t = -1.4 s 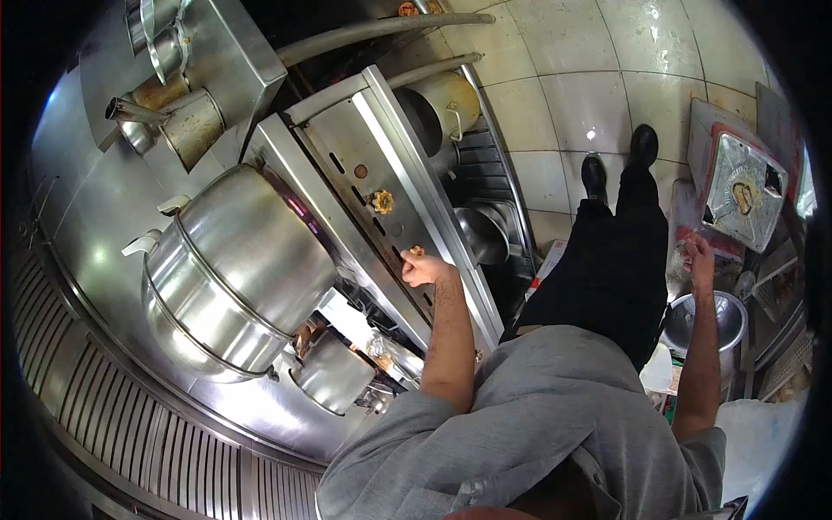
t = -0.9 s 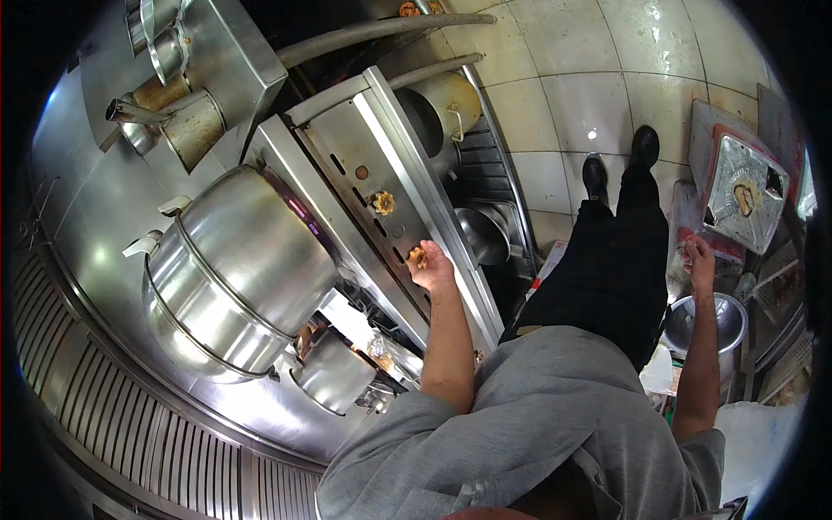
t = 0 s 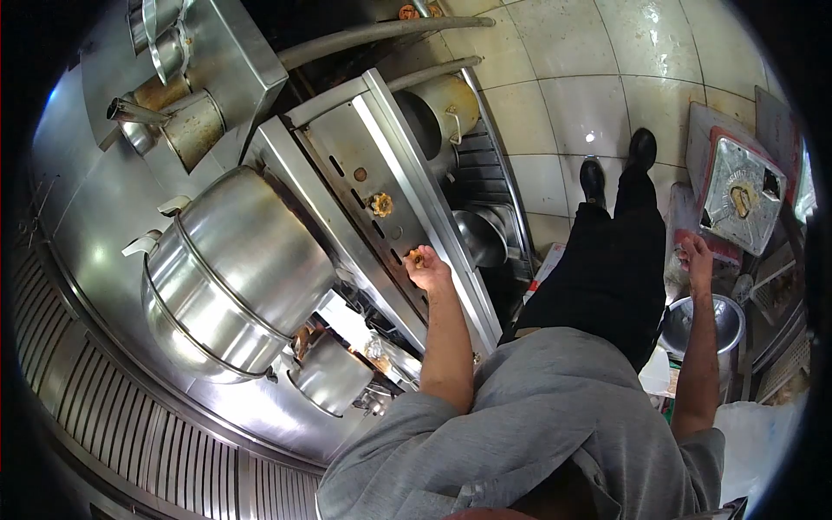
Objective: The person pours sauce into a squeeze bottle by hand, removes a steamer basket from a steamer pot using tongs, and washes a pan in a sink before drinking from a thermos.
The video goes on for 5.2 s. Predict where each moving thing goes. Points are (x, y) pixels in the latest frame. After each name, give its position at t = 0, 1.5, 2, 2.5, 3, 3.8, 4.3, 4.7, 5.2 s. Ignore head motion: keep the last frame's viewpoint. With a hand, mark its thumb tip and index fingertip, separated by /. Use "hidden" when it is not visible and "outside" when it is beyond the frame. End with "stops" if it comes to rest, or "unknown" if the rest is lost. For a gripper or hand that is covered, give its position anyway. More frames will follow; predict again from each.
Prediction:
large plastic sauce jug: hidden hidden hidden (567, 473) (570, 469) outside outside stops
red jug cap: hidden hidden hidden outside (514, 516) outside outside hidden hidden
frying pan with black handle: hidden hidden hidden (466, 438) (466, 438) (466, 438) (466, 442) (469, 470) (471, 499)
right hand: (685, 239)/(683, 234) (725, 229)/(720, 229) (661, 257)/(670, 263) outside (517, 518)/(522, 508) (482, 474)/(490, 464) (483, 464)/(488, 463) unknown

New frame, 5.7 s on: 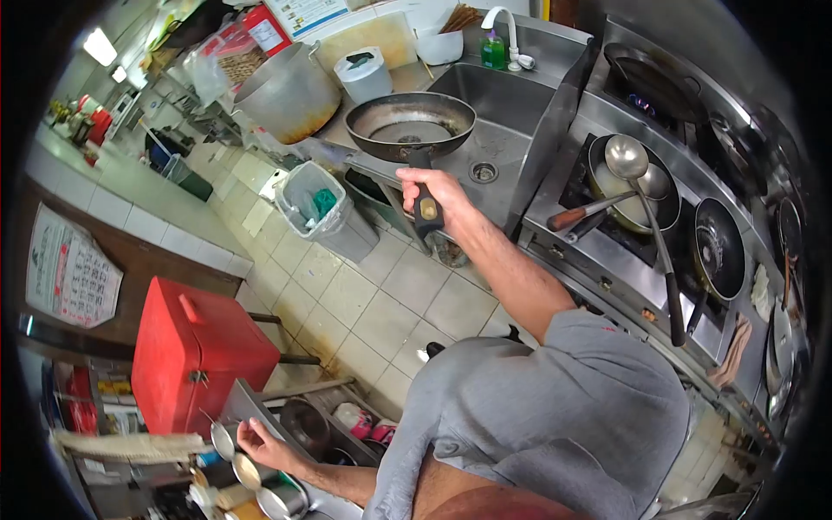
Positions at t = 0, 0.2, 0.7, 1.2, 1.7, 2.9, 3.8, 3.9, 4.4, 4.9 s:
frying pan with black handle: (410, 126) (439, 123) (482, 143) (476, 134) (476, 134) hidden hidden hidden hidden hidden
left hand: (250, 422)/(245, 422) (231, 368)/(225, 370) (274, 282)/(268, 284) (300, 279)/(297, 284) (313, 304)/(311, 310) (520, 482)/(526, 484) outside outside unknown
right hand: (401, 172)/(409, 180) (403, 144)/(407, 147) (424, 150)/(425, 155) (509, 80)/(515, 86) (520, 61)/(529, 63) (337, 481)/(329, 481) unknown

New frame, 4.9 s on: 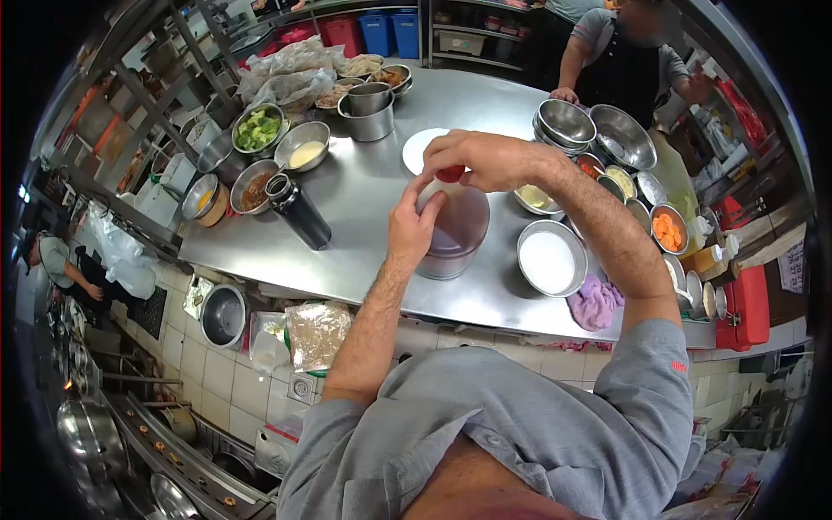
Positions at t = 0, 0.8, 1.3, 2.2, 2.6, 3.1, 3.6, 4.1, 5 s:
large plastic sauce jug: (450, 227) (445, 224) (426, 224) (435, 245) (458, 280) (600, 380) (670, 357) (661, 326) (663, 327)
red jug cap: (450, 172) hidden hidden hidden (475, 216) stops
brown sauce squeeze bottle: hidden hidden hidden hidden hidden hidden hidden (743, 253) (774, 230)
left hand: (441, 195)/(430, 173) (442, 197)/(426, 181) (437, 215)/(408, 199) (308, 205)/(284, 183) (319, 233)/(287, 212) (493, 269)/(495, 242) (705, 304)/(713, 284) (719, 241)/(728, 229) (761, 208)/(765, 183)
right hand: (452, 190)/(432, 176) (467, 151)/(453, 145) (472, 212)/(478, 205) (422, 213)/(434, 202) (465, 253)/(480, 240) (649, 389)/(658, 383) (714, 378)/(719, 374) (709, 330)/(709, 330) (708, 335)/(707, 334)

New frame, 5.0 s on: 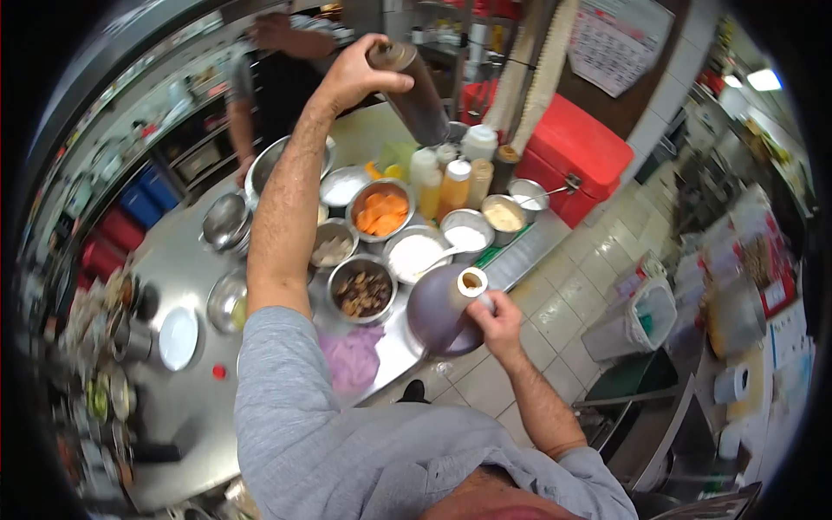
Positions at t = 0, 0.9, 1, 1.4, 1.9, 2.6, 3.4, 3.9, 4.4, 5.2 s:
large plastic sauce jug: (449, 309) (206, 474) (188, 462) (164, 418) (160, 418) (159, 413) (152, 404) stops
brown sauce squeeze bottle: (412, 94) outside (142, 517) (117, 518) (117, 518) (117, 518) hidden hidden hidden hidden
left hand: (403, 85)/(392, 49) (173, 468)/(151, 464) (172, 464)/(151, 460) (159, 464)/(140, 474) (159, 453)/(143, 462) unknown
right hand: (469, 306)/(472, 302) (185, 449)/(194, 444) (170, 439)/(178, 433) (144, 390)/(153, 387) (142, 390)/(150, 387) (139, 383)/(148, 382) stops

